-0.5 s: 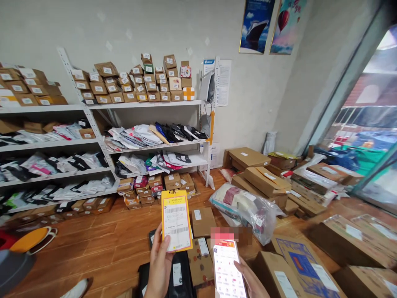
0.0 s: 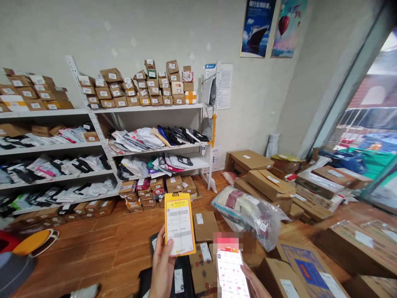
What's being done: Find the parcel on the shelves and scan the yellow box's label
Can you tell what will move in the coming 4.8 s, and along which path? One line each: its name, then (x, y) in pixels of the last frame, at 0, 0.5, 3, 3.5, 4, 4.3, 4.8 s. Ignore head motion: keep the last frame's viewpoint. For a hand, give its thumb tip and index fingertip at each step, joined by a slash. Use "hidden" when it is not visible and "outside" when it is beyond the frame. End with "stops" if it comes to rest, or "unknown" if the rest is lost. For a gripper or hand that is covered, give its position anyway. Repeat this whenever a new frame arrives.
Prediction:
yellow box with shipping label: (180, 223) (180, 225) hidden hidden (165, 219) (148, 237) (88, 289)
smartphone with lit screen: hidden hidden (180, 274) (180, 274) (180, 275) (181, 269) (165, 266)

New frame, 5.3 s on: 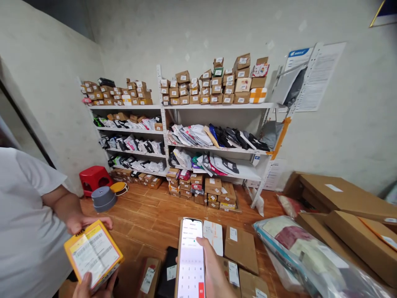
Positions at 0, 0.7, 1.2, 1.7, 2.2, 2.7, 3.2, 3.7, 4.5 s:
yellow box with shipping label: (94, 256) (86, 173) stops
smartphone with lit screen: (191, 260) (198, 267) (205, 267) (191, 254) (190, 262) (195, 265) (200, 266) stops
left hand: (89, 267)/(96, 261) (170, 253)/(185, 254) (191, 258)/(193, 241) (179, 260)/(192, 239) (180, 262)/(186, 241) (186, 267)/(188, 240) (187, 276)/(191, 241) (189, 281)/(193, 241) (193, 272)/(194, 238)
right hand: (196, 235)/(185, 237) (204, 271)/(199, 240) (213, 274)/(208, 241) (200, 258)/(194, 234) (184, 282)/(193, 236) (199, 260)/(195, 244) (205, 274)/(201, 248) (200, 283)/(202, 248) (207, 287)/(203, 247)

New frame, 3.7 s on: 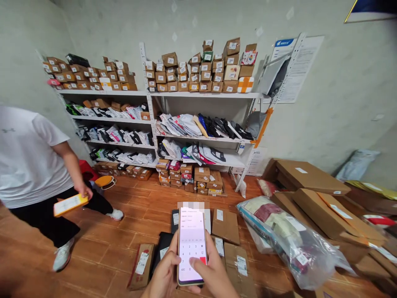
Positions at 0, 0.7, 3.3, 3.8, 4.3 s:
smartphone with lit screen: (192, 246) (192, 244) hidden hidden (197, 239)
left hand: (181, 258)/(184, 223) (184, 250)/(185, 221) unknown

